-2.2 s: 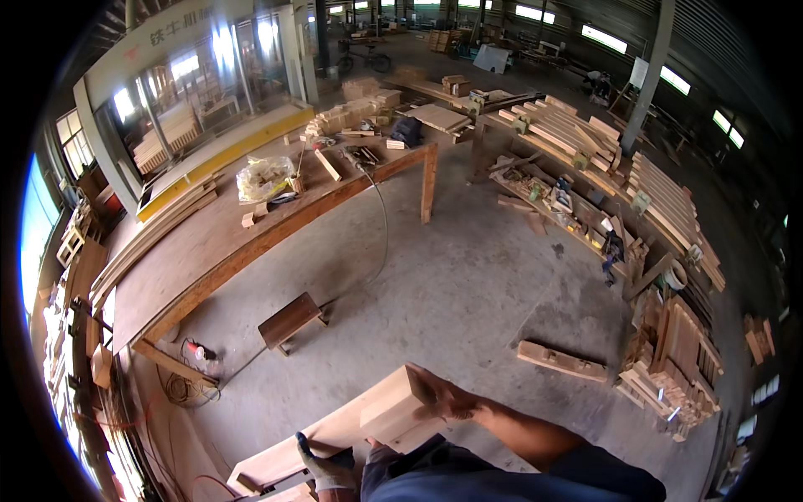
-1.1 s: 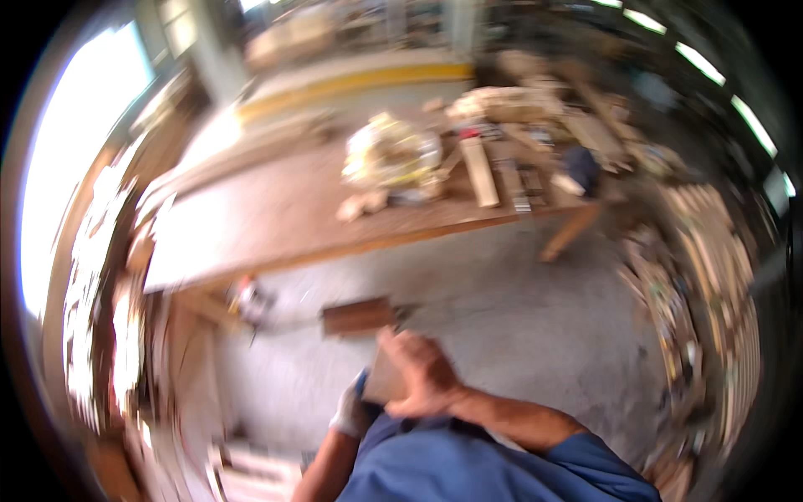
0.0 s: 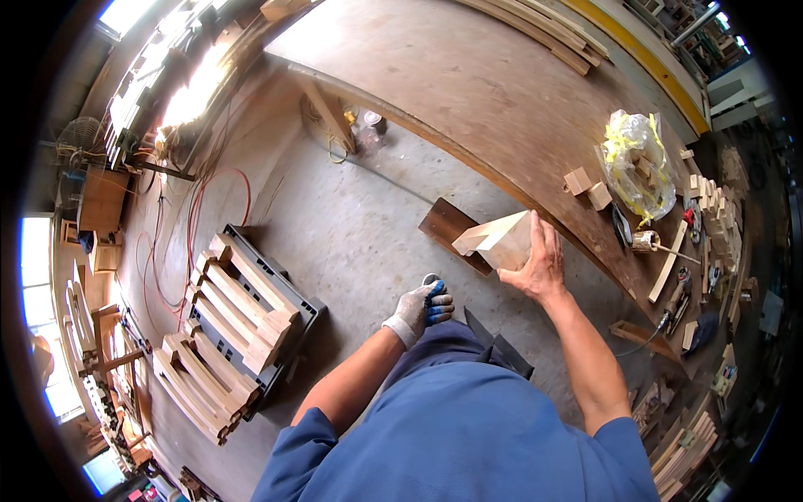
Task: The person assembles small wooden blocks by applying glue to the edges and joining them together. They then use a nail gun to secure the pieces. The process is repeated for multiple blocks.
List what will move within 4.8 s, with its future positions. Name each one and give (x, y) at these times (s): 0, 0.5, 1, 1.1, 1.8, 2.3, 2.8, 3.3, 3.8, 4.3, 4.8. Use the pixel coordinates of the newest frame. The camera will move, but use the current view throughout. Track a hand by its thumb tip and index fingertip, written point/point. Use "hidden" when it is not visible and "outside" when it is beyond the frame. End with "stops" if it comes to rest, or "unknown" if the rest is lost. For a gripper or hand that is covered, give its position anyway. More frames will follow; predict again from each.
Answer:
long wooden furniture leg with square end: (497, 241) (500, 225) (502, 238) (497, 240) (504, 235) (523, 230) (526, 217) (522, 210) (508, 213) (519, 209) (522, 209)
thin curved wooden strip: (669, 262) (669, 262) (669, 262) (669, 262) (661, 268) (705, 295) (678, 230) (597, 232) (580, 227) (576, 225) (581, 229)
left hand: (436, 281)/(439, 290) (457, 243)/(455, 245) (493, 225)/(477, 217) (484, 222)/(470, 216) (493, 217)/(478, 208) (525, 259)/(509, 195) (528, 233)/(518, 174) (516, 211)/(486, 170) (479, 198)/(475, 193) (496, 196)/(484, 189) (502, 196)/(490, 192)
right hand: (505, 269)/(536, 209) (494, 256)/(529, 189) (553, 245)/(563, 218) (577, 243)/(585, 226) (650, 274)/(661, 276) (689, 295)/(687, 297) (668, 260)/(662, 251) (585, 232)/(573, 213) (569, 229)/(556, 206) (561, 225)/(551, 204) (568, 232)/(561, 208)

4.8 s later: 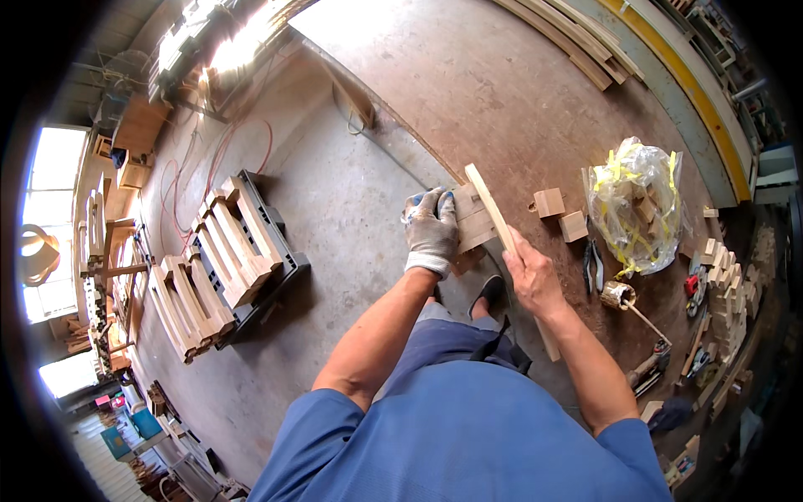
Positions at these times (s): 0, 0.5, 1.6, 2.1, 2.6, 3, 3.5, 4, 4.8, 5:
long wooden furniture leg with square end: (470, 217) (468, 213) (453, 210) (456, 210) (456, 210) (457, 211) (444, 214) (442, 221) (453, 224) (453, 224)
thin curved wooden strip: (513, 255) (562, 299) (522, 275) (503, 256) (499, 246) (540, 327) (598, 402) (634, 337) (644, 326) (644, 326)
small wooden block: (573, 226) (573, 226) (573, 226) (573, 226) (573, 226) (573, 226) (573, 226) (573, 226) (574, 228) (568, 260)
left hand: (449, 199)/(441, 191) (446, 192)/(439, 188) (450, 227)/(430, 168) (433, 192)/(424, 183) (433, 192)/(426, 185) (431, 191)/(425, 185) (409, 184)/(411, 184) (403, 197)/(407, 201) (438, 219)/(411, 197) (483, 266)/(468, 222)
right hand: (508, 254)/(510, 227) (559, 305)/(562, 282) (519, 271)/(516, 246) (498, 250)/(499, 228) (493, 240)/(495, 215) (537, 333)/(542, 311) (591, 392)/(602, 390) (627, 337)/(631, 336) (565, 237)/(585, 231) (557, 270)/(578, 259)

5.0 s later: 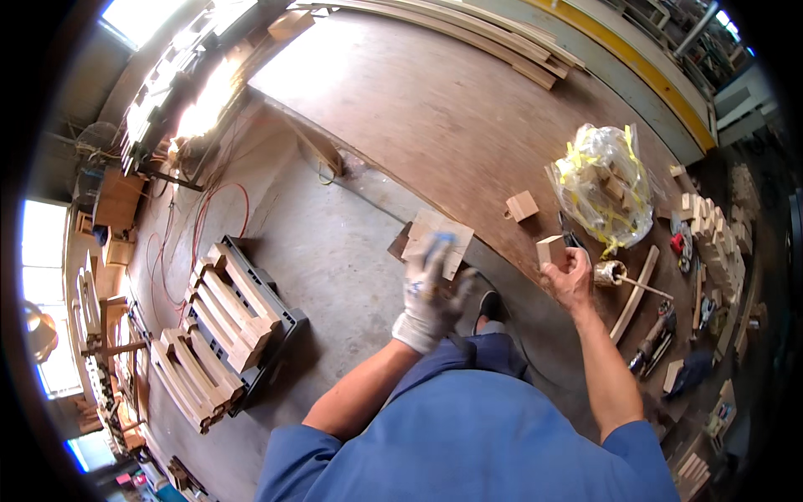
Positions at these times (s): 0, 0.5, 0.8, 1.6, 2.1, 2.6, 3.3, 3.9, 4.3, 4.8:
small wooden block: (552, 254) (556, 287) (568, 275) (598, 271) (593, 273) (594, 274) (599, 276) (598, 268) stops
thin wooden glue brush: (646, 287) (646, 287) (646, 287) (649, 289) (651, 294) (655, 298) (653, 294) (661, 300) (660, 309) (659, 306)
left hand: (474, 277)/(451, 240) (546, 312)/(535, 261) (555, 291)/(545, 263) (573, 262)/(581, 268) (566, 258)/(579, 269) (568, 259)/(581, 270) (572, 259)/(586, 269) (570, 252)/(585, 260) stops
right hand: (545, 266)/(561, 252) (533, 310)/(557, 276) (605, 300)/(609, 302) (642, 283)/(634, 287) (656, 291)/(643, 295) (666, 302)/(655, 303) (659, 295)/(647, 296) (663, 303)/(651, 301) (657, 314)/(646, 311) (655, 310)/(646, 308)

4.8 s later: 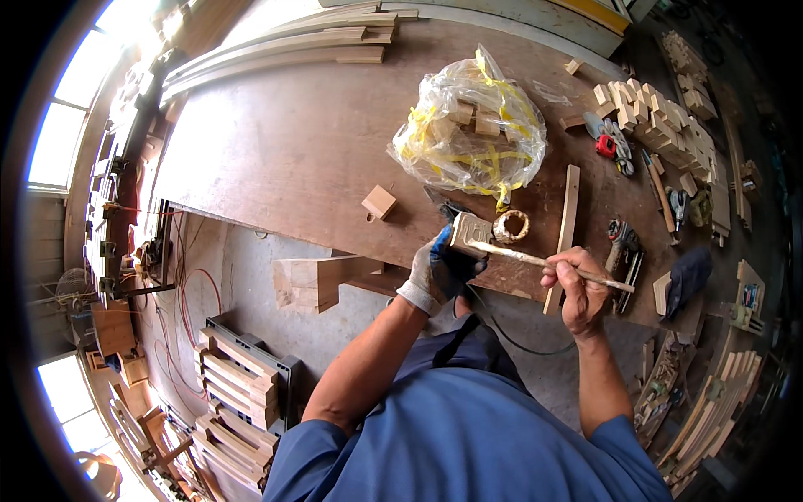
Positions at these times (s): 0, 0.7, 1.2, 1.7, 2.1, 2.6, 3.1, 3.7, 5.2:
small wooden block: (470, 235) (469, 236) (465, 232) (463, 229) (449, 229) (312, 331) (297, 292) (305, 286) (309, 287)
thin wooden glue brush: (552, 266) (548, 269) (518, 290) (539, 283) (574, 233) (552, 208) stops
left hand: (446, 226)/(468, 223) (444, 227)/(469, 225) (439, 226)/(464, 221) (438, 222)/(463, 218) (419, 223)/(451, 218) (291, 352)/(308, 303) (300, 308)/(296, 274) (305, 304)/(309, 269) (307, 306)/(304, 267)
right hand: (565, 262)/(552, 263) (555, 274)/(550, 270) (527, 303)/(516, 292) (556, 290)/(541, 282) (580, 224)/(571, 228) (532, 231)/(537, 236) (418, 310)/(426, 302) (338, 326)/(335, 252) (336, 319)/(334, 254)

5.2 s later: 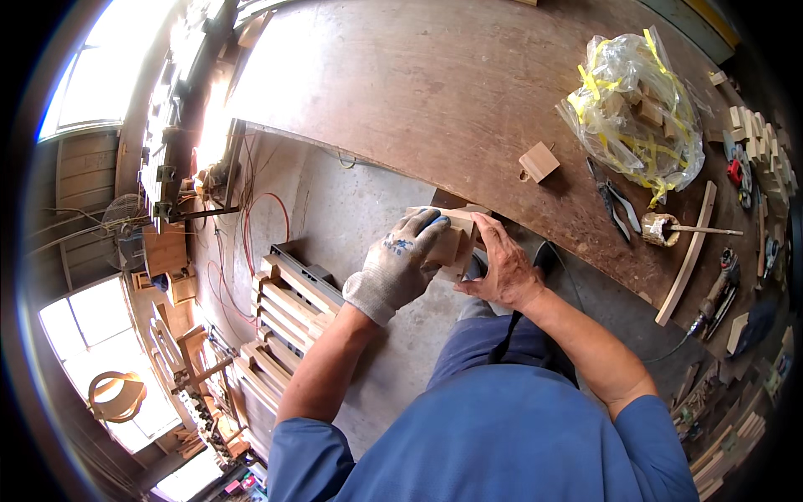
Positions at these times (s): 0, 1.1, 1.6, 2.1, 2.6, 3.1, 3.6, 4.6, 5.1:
gray pneumatic nail gun: (719, 292) (719, 292) (719, 292) (721, 285) (645, 311) (552, 277) (541, 272) (534, 262) (532, 260)
right hand: (461, 284)/(477, 210) (458, 285)/(476, 211) (667, 269)/(671, 267) (708, 293)/(720, 291) (628, 326)/(639, 311) (548, 306)/(552, 287) (539, 303)/(538, 281) (534, 301)/(535, 271) (533, 302)/(537, 268)

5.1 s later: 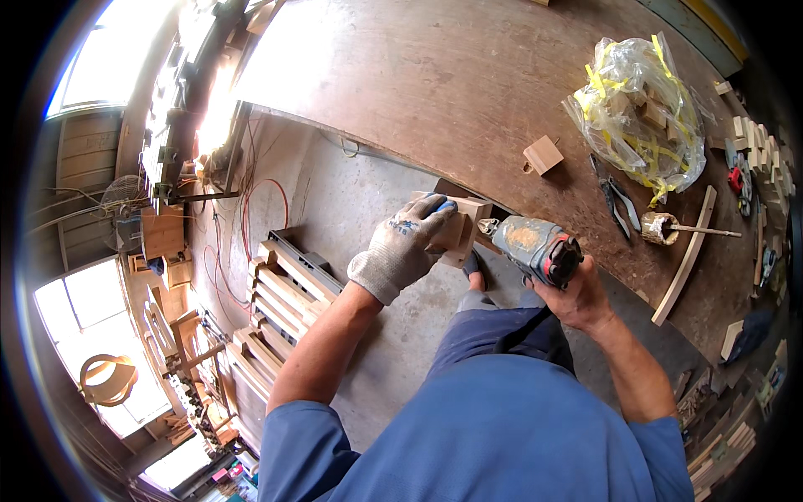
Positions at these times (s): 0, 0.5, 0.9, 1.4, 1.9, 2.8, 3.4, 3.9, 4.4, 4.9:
gray pneumatic nail gun: (533, 250) (530, 247) (526, 245) (525, 245) (524, 245) (519, 263) (516, 263) (516, 262) (522, 264) (593, 242)
right hand: (532, 293)/(537, 259) (529, 287)/(533, 258) (527, 278)/(529, 255) (526, 279)/(527, 255) (527, 281)/(529, 258) (523, 294)/(527, 279) (522, 295)/(527, 277) (521, 291)/(523, 274) (526, 299)/(527, 283) (586, 270)/(594, 260)

